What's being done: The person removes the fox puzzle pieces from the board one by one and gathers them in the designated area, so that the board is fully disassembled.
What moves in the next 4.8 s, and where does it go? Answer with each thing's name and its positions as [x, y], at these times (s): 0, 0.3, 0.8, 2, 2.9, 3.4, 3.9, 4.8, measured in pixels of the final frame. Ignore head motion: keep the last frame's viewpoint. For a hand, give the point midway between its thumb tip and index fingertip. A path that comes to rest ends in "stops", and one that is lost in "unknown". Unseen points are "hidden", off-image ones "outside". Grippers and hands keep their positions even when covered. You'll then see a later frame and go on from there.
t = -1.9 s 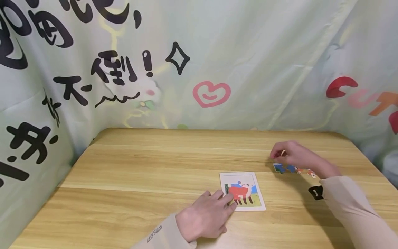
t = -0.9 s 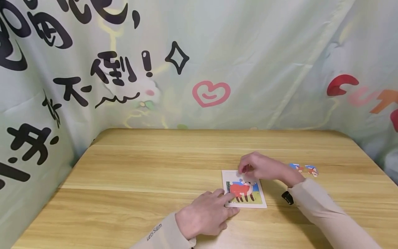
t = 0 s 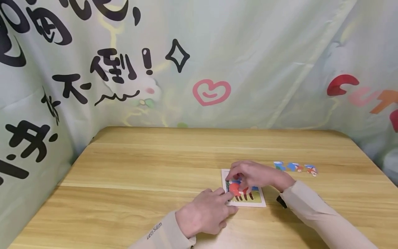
green and red puzzle piece: [233, 186] [232, 186] [233, 186] [233, 186] [235, 185] [236, 180] [249, 174] [270, 176]
right hand: [236, 188] [237, 187] [239, 186] [239, 187] [239, 186] [241, 178] [253, 172] [274, 173]

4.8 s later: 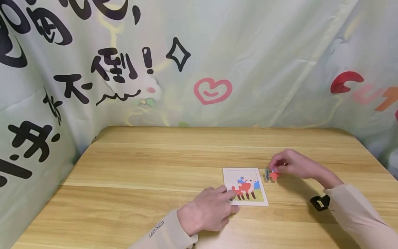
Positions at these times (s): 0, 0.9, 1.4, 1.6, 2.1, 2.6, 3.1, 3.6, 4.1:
green and red puzzle piece: [272, 175] [287, 179] [288, 179] [289, 180] [289, 180] [289, 180] hidden hidden hidden
right hand: [276, 172] [293, 175] [293, 175] [293, 171] [275, 171] [258, 176] [248, 182] [247, 185] [246, 186]

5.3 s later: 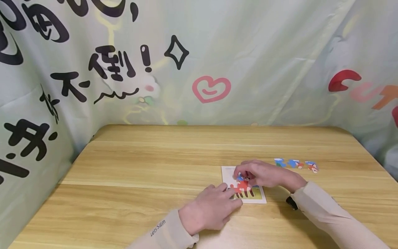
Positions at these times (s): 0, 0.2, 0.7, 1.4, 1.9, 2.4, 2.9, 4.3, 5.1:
blue and red puzzle piece: [242, 183] [242, 183] [242, 183] [242, 183] [242, 183] [244, 177] [271, 165] [303, 178] [301, 181]
right hand: [244, 184] [245, 184] [245, 184] [245, 184] [245, 183] [246, 175] [273, 163] [304, 174] [290, 169]

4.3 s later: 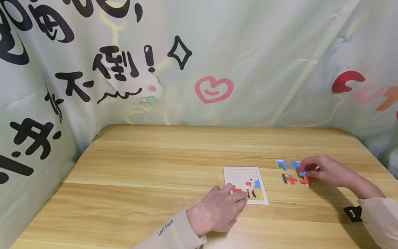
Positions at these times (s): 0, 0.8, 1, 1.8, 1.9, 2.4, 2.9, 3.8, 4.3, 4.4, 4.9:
white and blue fox-face puzzle piece: [254, 183] [254, 183] [254, 183] [254, 183] [254, 183] [254, 184] [253, 183] [254, 182] [259, 172] [264, 170] [283, 170]
right hand: [307, 175] [292, 170] [281, 170] [256, 184] [255, 185] [256, 185] [258, 184] [258, 182] [264, 172] [267, 171] [288, 170]

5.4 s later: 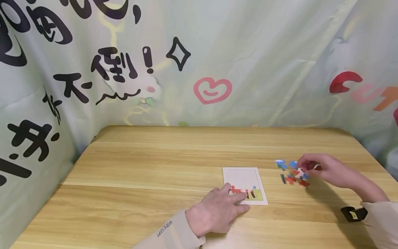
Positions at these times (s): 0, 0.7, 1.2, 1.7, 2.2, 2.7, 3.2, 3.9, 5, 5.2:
white and blue fox-face puzzle piece: [300, 174] [321, 182] stops
left hand: [246, 216] [243, 213] [243, 214] [242, 213] [242, 214] [242, 219] [241, 223] [242, 227] [236, 223] [236, 223]
right hand: [306, 171] [325, 180] [326, 179] [326, 179] [324, 179] [325, 178] [296, 169] [253, 185] [241, 190] [242, 190]

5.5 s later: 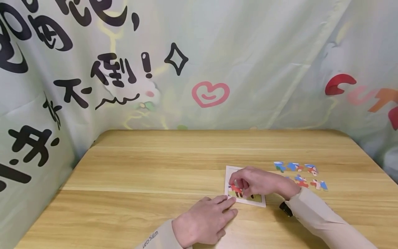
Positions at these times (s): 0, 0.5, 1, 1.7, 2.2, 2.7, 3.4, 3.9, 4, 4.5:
yellow-green and red puzzle piece: [235, 191] [235, 190] [236, 190] [235, 187] [246, 179] [270, 182] [286, 191] [291, 196] stops
right hand: [240, 194] [241, 194] [242, 192] [243, 189] [253, 179] [274, 179] [290, 185] [292, 192] [292, 192] [291, 186]

